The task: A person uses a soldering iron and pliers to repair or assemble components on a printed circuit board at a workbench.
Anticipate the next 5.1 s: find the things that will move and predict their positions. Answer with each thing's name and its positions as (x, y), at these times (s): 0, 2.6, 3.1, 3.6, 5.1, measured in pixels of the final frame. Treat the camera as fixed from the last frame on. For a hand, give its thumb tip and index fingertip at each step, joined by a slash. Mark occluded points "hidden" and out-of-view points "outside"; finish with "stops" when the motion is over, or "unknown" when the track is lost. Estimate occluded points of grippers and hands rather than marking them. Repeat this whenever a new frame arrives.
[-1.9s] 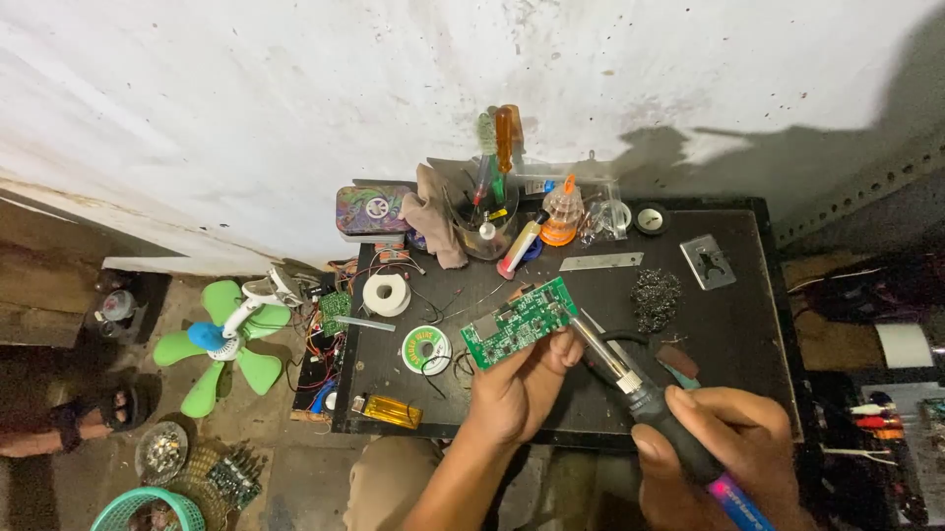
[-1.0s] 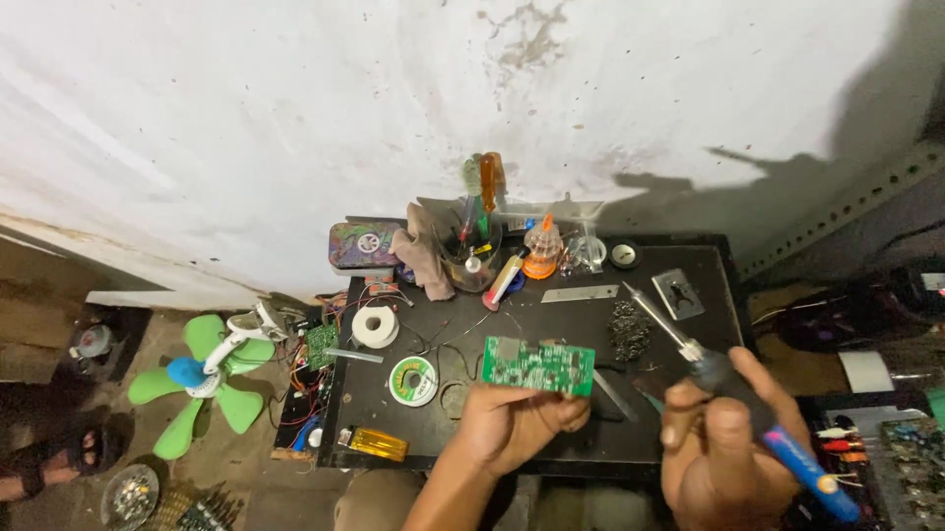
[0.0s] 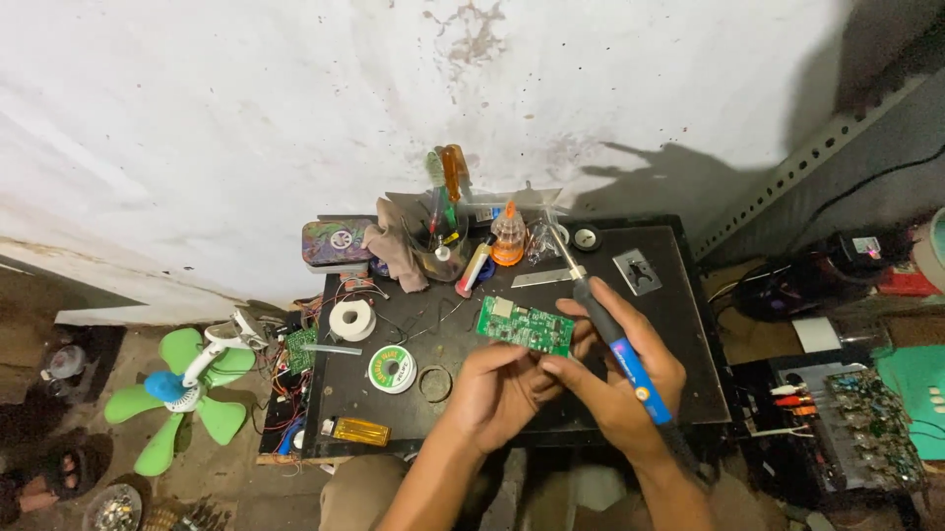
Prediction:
green circuit board: (526, 326) (662, 280) (662, 294) (573, 326) (492, 324)
blue-handled soldering iron: (611, 333) (707, 290) (703, 304) (648, 327) (712, 372)
right hand: (544, 362)/(594, 284) (692, 291)/(720, 246) (696, 331)/(708, 255) (611, 362)/(642, 277) (684, 379)/(689, 325)

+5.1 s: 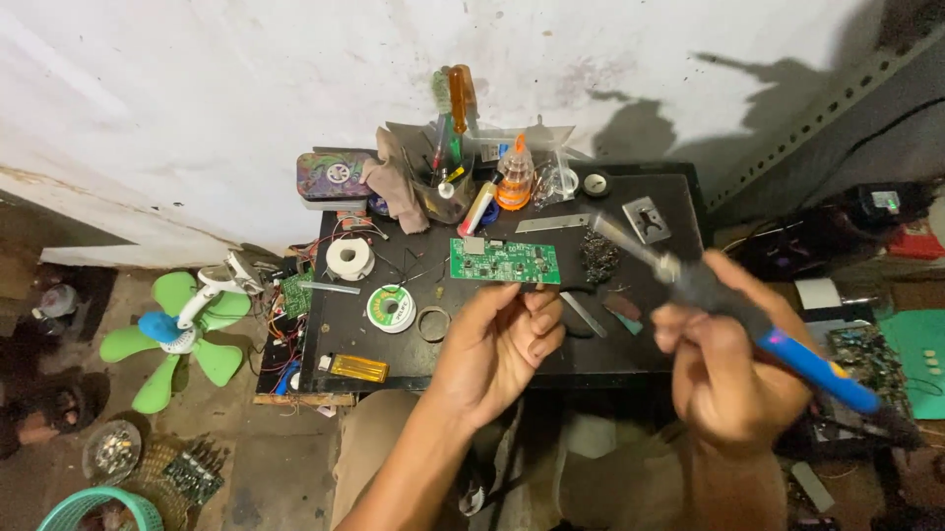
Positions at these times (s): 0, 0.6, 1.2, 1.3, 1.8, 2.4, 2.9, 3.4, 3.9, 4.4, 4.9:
green circuit board: (505, 261) (485, 262) (487, 262) (489, 263) (489, 263) (495, 261) (501, 261) (505, 263) (506, 264) (515, 275) (513, 277)
blue-handled soldering iron: (738, 314) (681, 363) (677, 360) (679, 360) (680, 364) (688, 362) (702, 355) (705, 356) (701, 357) (734, 343) (730, 353)
left hand: (522, 285)/(518, 304) (507, 285)/(506, 311) (510, 286)/(512, 311) (510, 286)/(512, 313) (510, 286)/(513, 313) (515, 285)/(511, 311) (517, 286)/(517, 310) (521, 287)/(519, 312) (523, 288)/(522, 310) (532, 302)/(522, 325) (530, 304)/(521, 330)
right hand: (708, 321)/(717, 266) (657, 354)/(657, 318) (651, 346)/(651, 311) (651, 344)/(651, 309) (651, 351)/(651, 318) (658, 348)/(662, 315) (669, 346)/(669, 310) (671, 344)/(668, 311) (667, 345)/(665, 311) (711, 345)/(688, 310) (703, 352)/(687, 315)

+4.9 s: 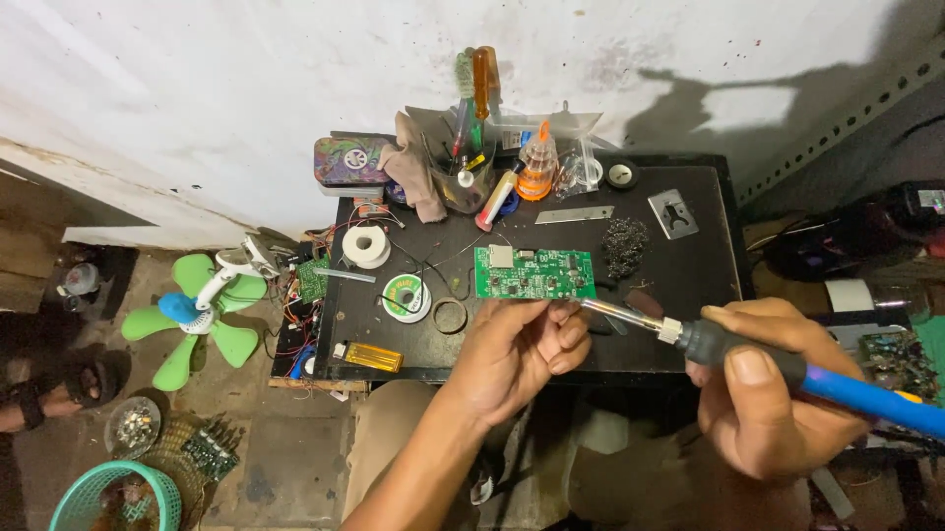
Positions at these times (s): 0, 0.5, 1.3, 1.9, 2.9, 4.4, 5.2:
green circuit board: (534, 273) (535, 271) (536, 273) (533, 271) (531, 278) (487, 244) (554, 306)
blue-handled soldering iron: (768, 361) (765, 362) (768, 362) (767, 363) (771, 369) (710, 239) (695, 235)
left hand: (552, 301)/(541, 328) (552, 300)/(548, 327) (553, 298)/(550, 326) (553, 297)/(547, 327) (554, 301)/(550, 306) (486, 259)/(494, 276) (541, 296)/(545, 289)
right hand: (738, 359)/(720, 319) (734, 359)/(716, 319) (738, 357)/(714, 319) (739, 360)/(721, 318) (739, 364)/(727, 322) (731, 237)/(698, 229) (716, 244)/(690, 246)

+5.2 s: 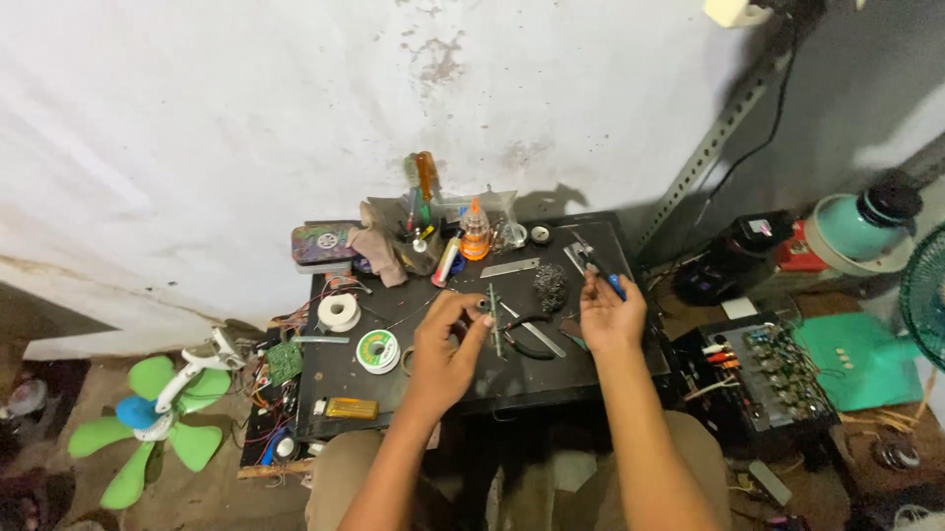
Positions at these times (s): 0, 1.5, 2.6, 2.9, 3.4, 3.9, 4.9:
green circuit board: (495, 320) (448, 286) (439, 297) (452, 289) (472, 295) (434, 258) (486, 295)
black-handled pliers: (526, 333) (495, 328) (528, 303) (508, 324) (508, 324) (514, 339) (495, 350)
left hand: (484, 314)/(486, 308) (454, 292)/(426, 267) (447, 293)/(453, 276) (455, 294)/(465, 275) (471, 298)/(485, 282) (431, 275)/(421, 254) (472, 297)/(487, 289)
right hand: (618, 276)/(602, 281) (511, 342)/(516, 314) (543, 295)/(531, 290) (517, 344)/(496, 329) (512, 345)/(490, 334) (509, 352)/(501, 345) (498, 302)/(509, 300)

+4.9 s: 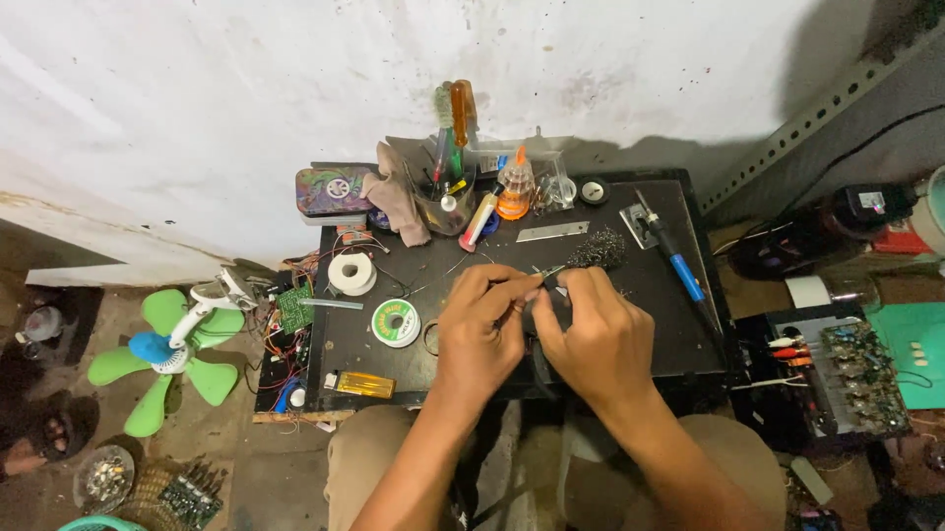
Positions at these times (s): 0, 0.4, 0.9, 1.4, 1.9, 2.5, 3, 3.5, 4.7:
green circuit board: (534, 283) (538, 284) (548, 296) (551, 292) (534, 289) (532, 294) (539, 296) (545, 299) (558, 304)
left hand: (517, 287)/(539, 281) (533, 284)/(541, 278) (545, 296)/(548, 294) (548, 301)/(551, 296) (543, 311)/(527, 276) (538, 310)/(526, 282) (548, 311)/(531, 268) (546, 304)/(547, 280) (556, 313)/(555, 290)
right hand: (547, 289)/(561, 289) (553, 283)/(562, 295) (555, 296)/(562, 307) (558, 291)/(564, 300) (550, 297)/(554, 287) (545, 300)/(547, 288) (594, 300)/(573, 279) (578, 298)/(565, 283) (570, 309)/(567, 286)

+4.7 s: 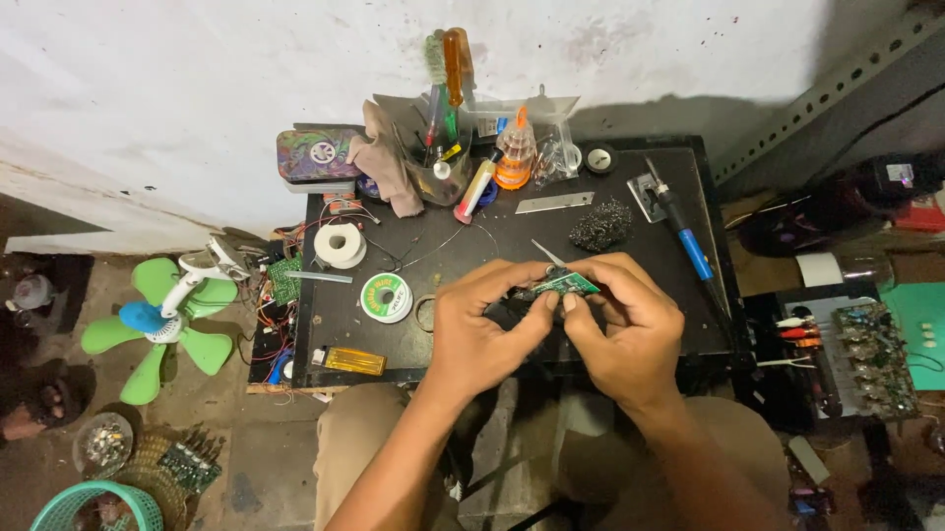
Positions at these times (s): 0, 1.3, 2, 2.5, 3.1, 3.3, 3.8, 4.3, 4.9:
green circuit board: (555, 285) (554, 309) (573, 291) (556, 286) (476, 247) (429, 226) (416, 246) (424, 232) (423, 253)
metal tweezers: (551, 257) (551, 257) (551, 257) (551, 257) (551, 257) (551, 257) (537, 272) (512, 270) (382, 341)
left hand: (553, 294)/(553, 270) (538, 291)/(548, 274) (584, 316)/(576, 254) (576, 313)/(548, 233) (510, 276)/(476, 210) (386, 250)/(427, 195) (347, 255)/(431, 191) (346, 239)/(454, 191) (411, 296)/(408, 183)
right hand: (569, 290)/(566, 265) (556, 315)/(570, 293) (583, 284)/(580, 245) (574, 282)/(570, 260) (575, 259)/(571, 245) (572, 283)/(579, 267) (553, 273)/(564, 266) (556, 276)/(551, 259) (492, 312)/(488, 294)

